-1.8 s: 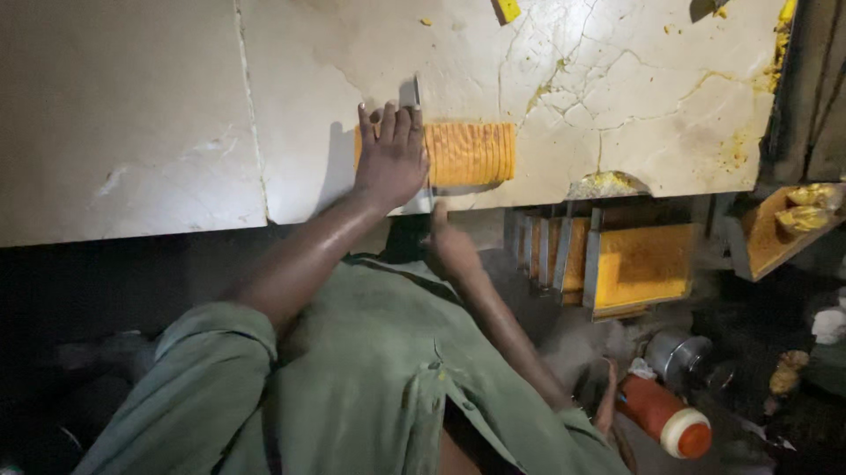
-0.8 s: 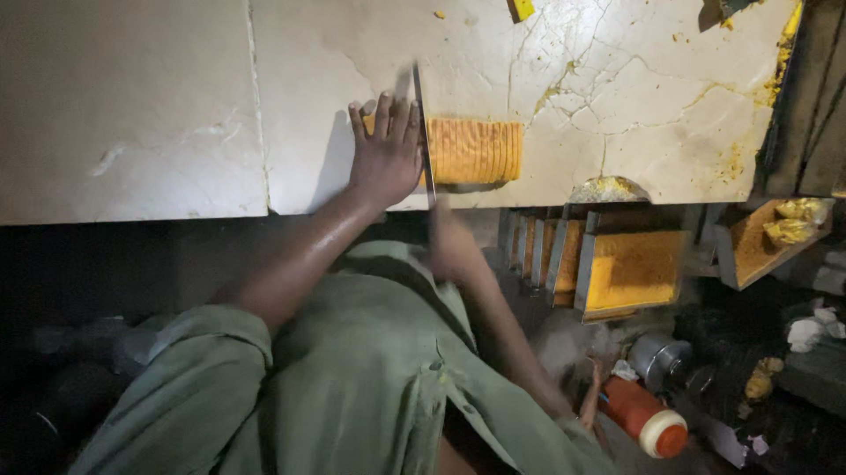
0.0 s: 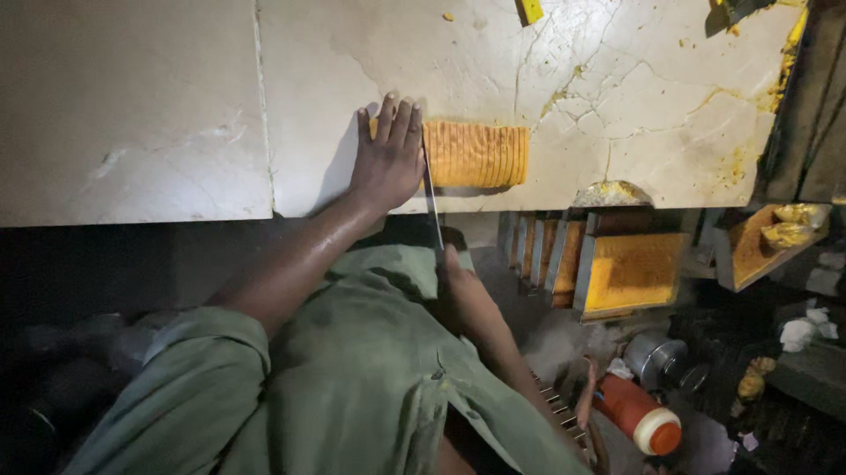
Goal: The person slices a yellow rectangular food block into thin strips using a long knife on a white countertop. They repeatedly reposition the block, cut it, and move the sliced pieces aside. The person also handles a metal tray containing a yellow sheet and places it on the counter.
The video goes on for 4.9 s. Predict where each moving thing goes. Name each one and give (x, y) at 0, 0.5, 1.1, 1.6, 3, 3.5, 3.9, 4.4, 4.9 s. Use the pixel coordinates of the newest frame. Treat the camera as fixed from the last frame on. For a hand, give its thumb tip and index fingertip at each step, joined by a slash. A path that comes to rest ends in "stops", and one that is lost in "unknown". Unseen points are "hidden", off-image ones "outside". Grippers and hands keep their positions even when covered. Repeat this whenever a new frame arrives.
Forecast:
long black-handled knife: (434, 205) (421, 149) (409, 122) (408, 113) (390, 100) (393, 122) (401, 206) (390, 106) (381, 146)
left hand: (420, 156)/(414, 110) (415, 151)/(407, 103) (406, 147)/(398, 101) (402, 145)/(396, 96) (389, 144)/(382, 94) (385, 146)/(380, 97) (384, 151)/(377, 101) (370, 145)/(359, 102) (372, 149)/(368, 103)
right hand: (424, 286)/(440, 233) (407, 251)/(438, 200) (406, 219)/(421, 185) (396, 206)/(422, 152) (378, 194)/(403, 144) (380, 215)/(406, 166) (381, 293)/(403, 252) (375, 199)/(395, 172) (376, 246)/(391, 216)

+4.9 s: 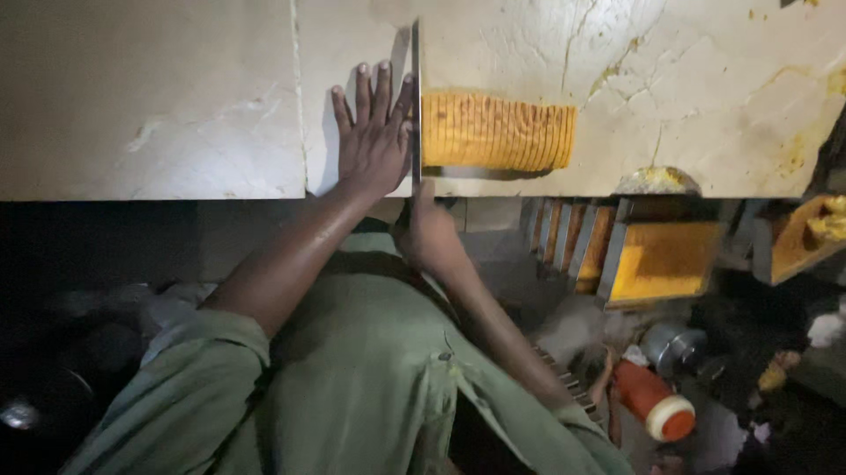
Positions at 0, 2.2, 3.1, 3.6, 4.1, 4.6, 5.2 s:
sliced yellow cake block: (492, 133) (489, 134) outside outside hidden hidden hidden
long black-handled knife: (416, 121) (507, 108) outside outside (625, 48) (511, 124) (615, 13)
left hand: (409, 125)/(407, 74) (419, 158)/(430, 106) outside outside (196, 46)/outside (473, 144)/(447, 92) (533, 74)/(517, 22)
right hand: (407, 227)/(424, 196) (527, 164)/(539, 143) outside outside (605, 126)/(610, 112) (552, 179)/(553, 161) (673, 56)/(672, 34)

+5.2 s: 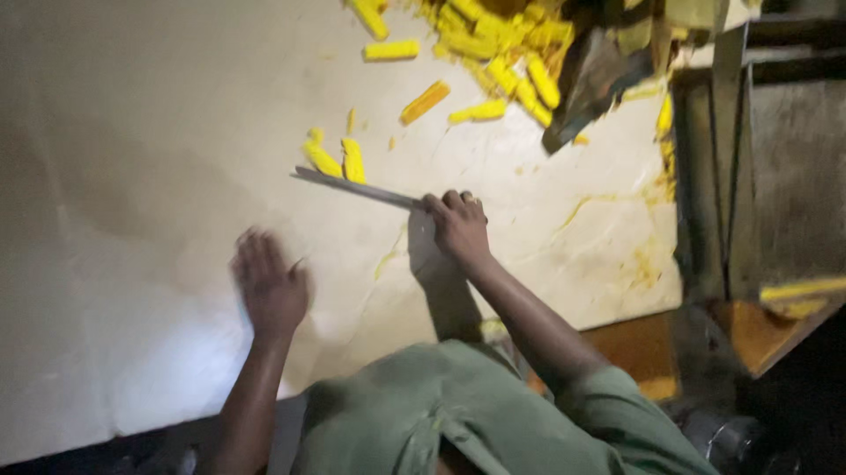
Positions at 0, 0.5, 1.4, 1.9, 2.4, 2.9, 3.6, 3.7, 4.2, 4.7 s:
long black-handled knife: (374, 193) (416, 11) (611, 227) stops
long black-handled knife: hidden hidden hidden hidden hidden hidden hidden hidden (665, 180) (590, 210)
rectangular metal baking tray: (628, 354) (628, 354) (628, 354) (628, 354) (622, 380) (681, 458) (384, 327) (364, 296) (332, 278) (353, 253)
yellow sheet cake: (628, 354) (628, 354) (628, 354) (628, 354) (622, 379) (563, 364) (390, 319) (367, 298) (333, 283) (354, 256)
yellow cake offcut: (321, 157) outside hidden hidden hidden hidden hidden hidden hidden hidden
left hand: (306, 261)/(268, 231) (306, 270)/(260, 250) (318, 255)/(283, 225) (384, 301)/(354, 266) (381, 305)/(351, 273) (465, 366)/(473, 319) (420, 400)/(422, 377) (406, 366)/(403, 356) (410, 341)/(407, 326) (235, 247)/(193, 229)
right hand: (439, 213)/(429, 197) (456, 61)/(453, 56) (479, 392)/(487, 380) (543, 395)/(551, 387) (559, 378)/(555, 376) outside (606, 312)/(604, 304) (619, 279)/(615, 276) (651, 217)/(664, 200) (579, 222)/(571, 218)

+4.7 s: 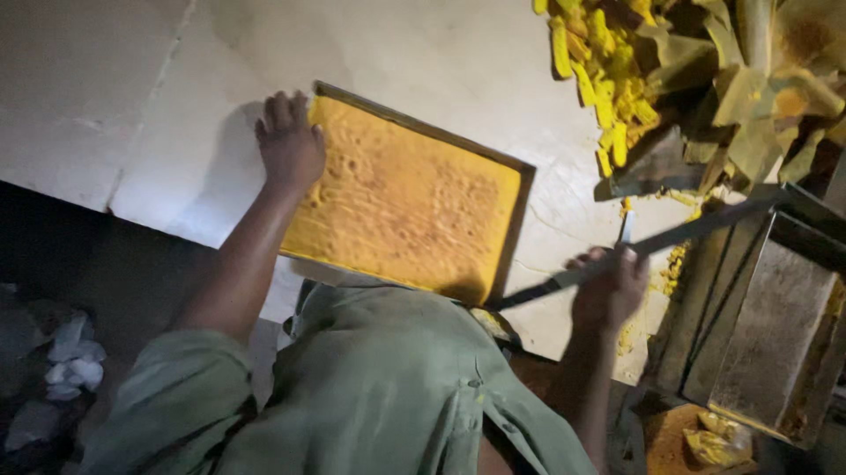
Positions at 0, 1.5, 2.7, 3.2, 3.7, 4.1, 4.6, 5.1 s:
long black-handled knife: (634, 251) (613, 220) (563, 320) (393, 286) (597, 370) (370, 252) (305, 239) (349, 373)
rectangular metal baking tray: (403, 198) (413, 208) (411, 202) (402, 202) (397, 215) (418, 208) (414, 219) (416, 224)
yellow sheet cake: (403, 201) (408, 208) (407, 202) (395, 204) (391, 214) (409, 209) (403, 214) (404, 219)
left hand: (323, 129)/(303, 92) (338, 141)/(332, 111) (310, 186)/(299, 154) (296, 162)/(285, 148) (297, 160)/(292, 139) (306, 202)/(298, 184) (326, 119)/(324, 119) (331, 125)/(331, 120)
right hand: (621, 255)/(613, 252) (553, 193)/(535, 175) (495, 290)/(465, 256) (304, 274)/(305, 269) (507, 333)/(489, 316) (374, 271)/(375, 225) (305, 187)/(302, 159) (310, 304)/(311, 292)

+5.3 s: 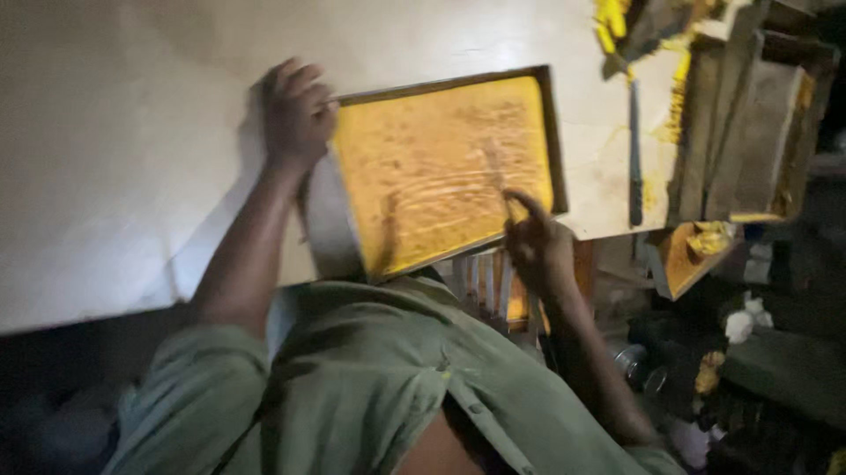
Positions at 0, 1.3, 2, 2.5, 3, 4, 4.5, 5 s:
long black-handled knife: (518, 244) (665, 133) stops
rectangular metal baking tray: (443, 174) (411, 140) (390, 119) (382, 135) outside (764, 119) (749, 125) (749, 125)
yellow sheet cake: (443, 174) hidden hidden hidden (390, 137) stops
left hand: (335, 104)/(330, 91) (263, 205)/(243, 174) (252, 120)/(245, 99) (263, 134)/(251, 104) (247, 92)/(224, 21) (587, 169)/(596, 142) (507, 183)/(502, 163) (487, 209)/(482, 195)
right hand: (508, 229)/(509, 201) (574, 152)/(571, 143) (510, 145)/(509, 131) (496, 164)/(498, 142) (593, 159)/(594, 107) (755, 187)/(779, 192) unknown

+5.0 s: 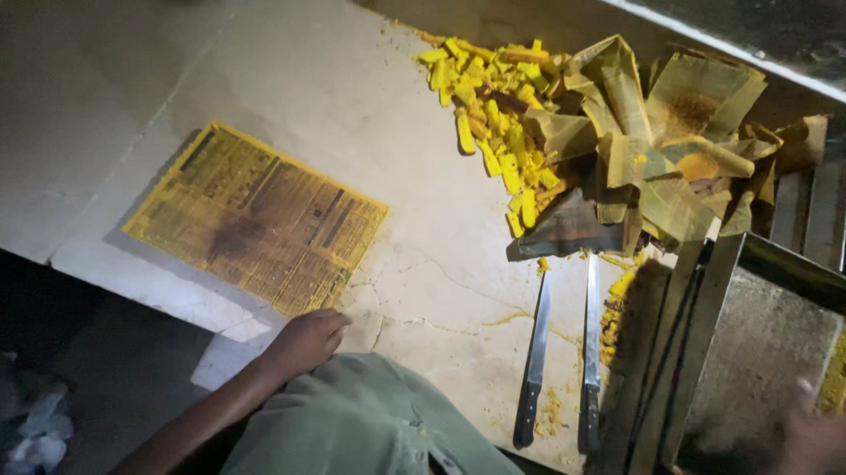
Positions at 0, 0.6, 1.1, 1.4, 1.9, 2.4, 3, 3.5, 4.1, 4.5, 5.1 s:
yellow sheet cake: (258, 220) (255, 224) (279, 232) (265, 229) (265, 229) (265, 229) (265, 229) (265, 229) (265, 229) (265, 229) (280, 224)
greasy newspaper liner: (258, 220) (258, 225) (289, 238) (279, 235) (268, 227) (355, 287) (552, 224) hidden hidden hidden hidden
left hand: (341, 333)/(348, 320) (259, 241)/(261, 233) (237, 146)/(238, 137) (235, 153)/(234, 149) (240, 262)/(239, 256) (252, 316)/(251, 302) (127, 247)/(119, 231) (117, 240)/(114, 219) (225, 302)/(211, 275) (271, 341)/(278, 318) (211, 214)/(260, 215)
right hand: (766, 373)/(828, 382) (488, 328)/(499, 321) (396, 251)/(396, 263) (375, 252)/(395, 247) (264, 257)/(258, 230) (487, 299)/(470, 301) (451, 239)/(465, 231) (338, 346)/(338, 339) (445, 386)/(455, 384) (381, 340)/(382, 329) (399, 280)/(385, 305)

